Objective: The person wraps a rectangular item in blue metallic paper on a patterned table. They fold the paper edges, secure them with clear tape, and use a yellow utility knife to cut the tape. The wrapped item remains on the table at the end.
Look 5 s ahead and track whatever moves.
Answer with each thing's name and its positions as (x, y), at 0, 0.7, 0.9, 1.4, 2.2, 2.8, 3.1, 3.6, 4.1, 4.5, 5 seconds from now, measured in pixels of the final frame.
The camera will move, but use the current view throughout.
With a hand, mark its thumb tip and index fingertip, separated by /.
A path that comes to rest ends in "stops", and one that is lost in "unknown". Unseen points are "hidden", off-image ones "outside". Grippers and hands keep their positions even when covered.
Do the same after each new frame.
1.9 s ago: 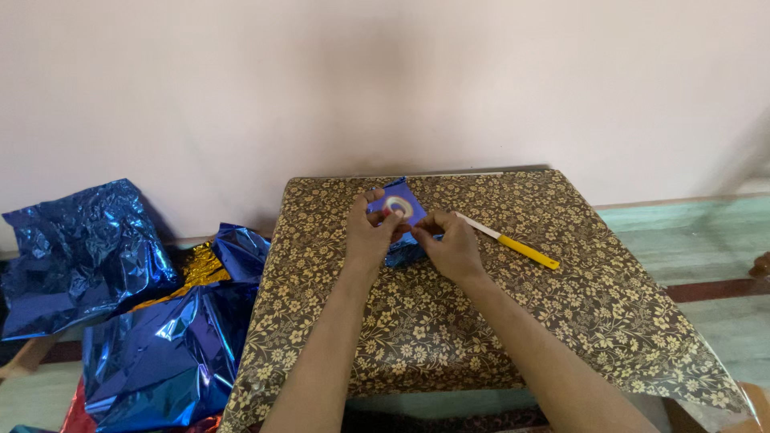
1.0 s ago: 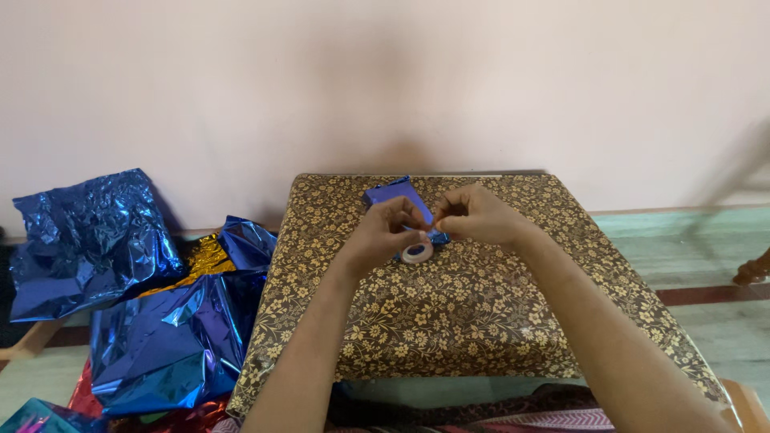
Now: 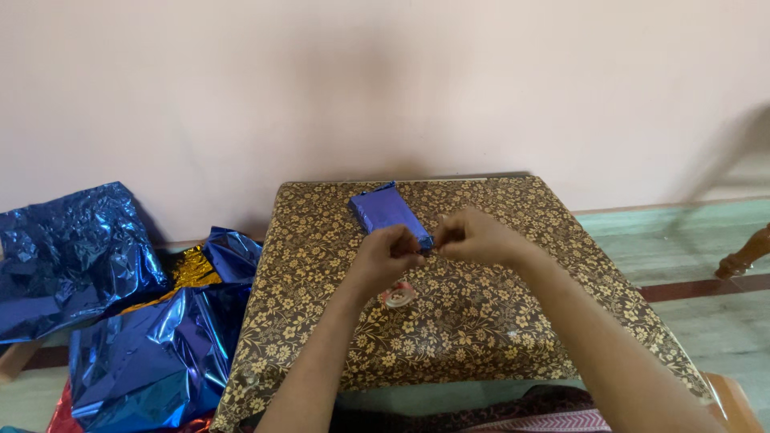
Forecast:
small roll of clear tape: (398, 293) (413, 264) (428, 257) (445, 259) (437, 279) (431, 274) (428, 273) (438, 281) (440, 280) (440, 271) (435, 266)
yellow-handled knife: (497, 247) (497, 247) (497, 247) (497, 247) (491, 243) (430, 306) stops
left hand: (422, 259)/(416, 254) (398, 254)/(391, 260) (408, 261)/(403, 257) (405, 258)/(406, 256) (425, 253)/(424, 251) (425, 254)/(431, 250) (425, 254)/(430, 250) (427, 253)/(430, 246) (420, 251)/(429, 252) (438, 249)/(422, 234) (431, 244)/(433, 235)
right hand: (443, 253)/(437, 251) (419, 273)/(421, 268) (435, 263)/(436, 254) (454, 273)/(453, 265) (487, 252)/(488, 244) (448, 265)/(457, 261) (447, 260)/(443, 252) (438, 262)/(429, 252) (437, 266)/(433, 265) (438, 253)/(432, 251) (441, 248)/(436, 242)

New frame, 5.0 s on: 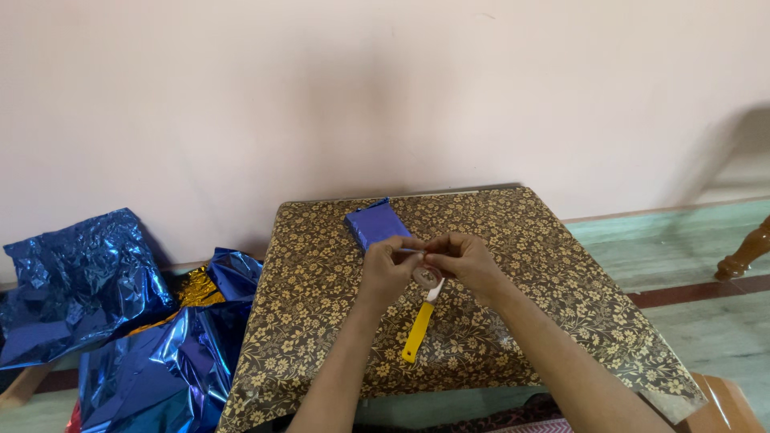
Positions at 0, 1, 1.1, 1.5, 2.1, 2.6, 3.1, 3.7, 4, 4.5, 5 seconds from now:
small roll of clear tape: (426, 275) (401, 289) (404, 289) (403, 292) (406, 295) (407, 297) (414, 294) (406, 298) (407, 296) (405, 308) (387, 299)
yellow-handled knife: (423, 315) (474, 289) (476, 279) (462, 266) (448, 268) (448, 270) (451, 272) (506, 274) stops
left hand: (421, 254)/(423, 246) (404, 267)/(406, 249) (405, 267)/(408, 249) (406, 272)/(408, 249) (410, 276)/(411, 251) (412, 276)/(413, 254) (418, 275)/(423, 260) (409, 282)/(408, 247) (409, 284)/(404, 248) (410, 290)/(411, 238) (389, 286)/(395, 250)
right hand: (432, 258)/(427, 253) (462, 262)/(450, 245) (457, 261)/(440, 249) (446, 271)/(437, 267) (432, 277)/(423, 274) (437, 279)/(424, 275) (446, 280)/(435, 277) (464, 270)/(462, 252) (421, 266)/(417, 253) (417, 243)/(418, 244) (422, 233)/(419, 235)

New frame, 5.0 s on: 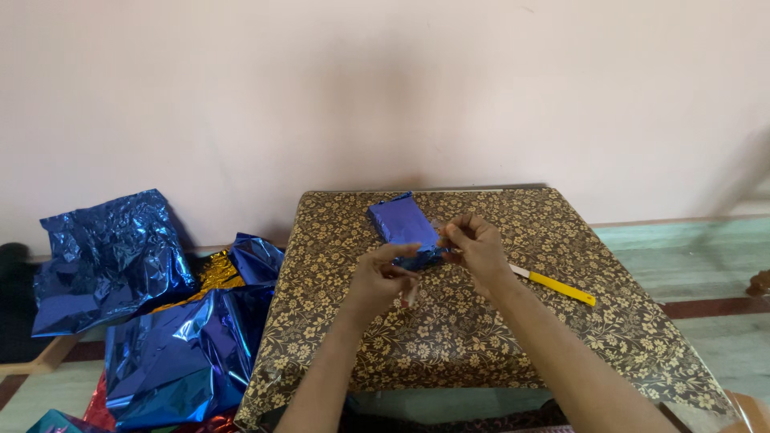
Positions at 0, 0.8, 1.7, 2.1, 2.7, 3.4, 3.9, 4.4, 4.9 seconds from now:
small roll of clear tape: (410, 293) hidden hidden hidden hidden hidden hidden (296, 301) (296, 301)
cut piece of clear tape: (442, 236) (414, 252) (417, 257) (412, 260) (416, 258) (420, 259) (421, 257) (417, 255) (407, 250)
left hand: (413, 281)/(420, 245) (333, 270)/(341, 268) (329, 286)/(335, 285) (329, 287)/(334, 285) (322, 289)/(327, 290) (316, 290)/(318, 287) (322, 292)/(326, 286) (389, 267)/(385, 256) (395, 253)/(395, 250)
right hand: (448, 229)/(445, 231) (422, 252)/(423, 253) (426, 258)/(427, 259) (420, 261)/(423, 263) (424, 259)/(426, 259) (427, 260)/(429, 262) (430, 257)/(431, 258) (427, 257)/(429, 256) (422, 248)/(422, 248)

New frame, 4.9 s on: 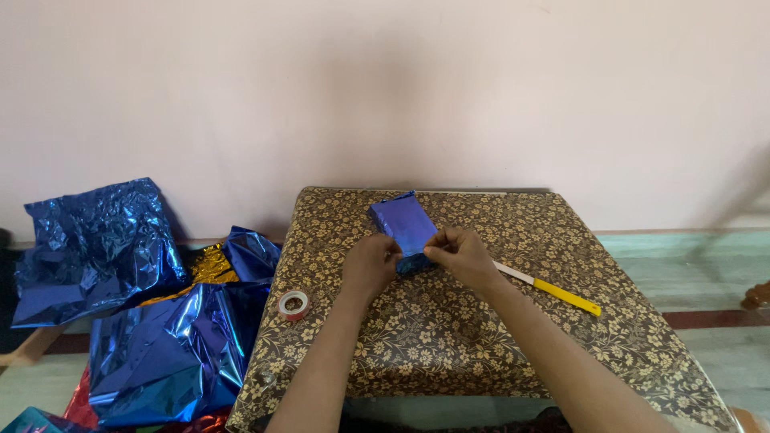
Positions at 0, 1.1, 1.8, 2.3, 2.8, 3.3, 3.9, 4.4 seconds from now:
right hand: (428, 252)/(427, 251) (418, 257)/(419, 258) (415, 262)/(416, 260) (415, 273)/(412, 266) (417, 278)/(414, 264) (417, 282)/(412, 266) (426, 266)/(425, 251) (427, 238)/(426, 241)

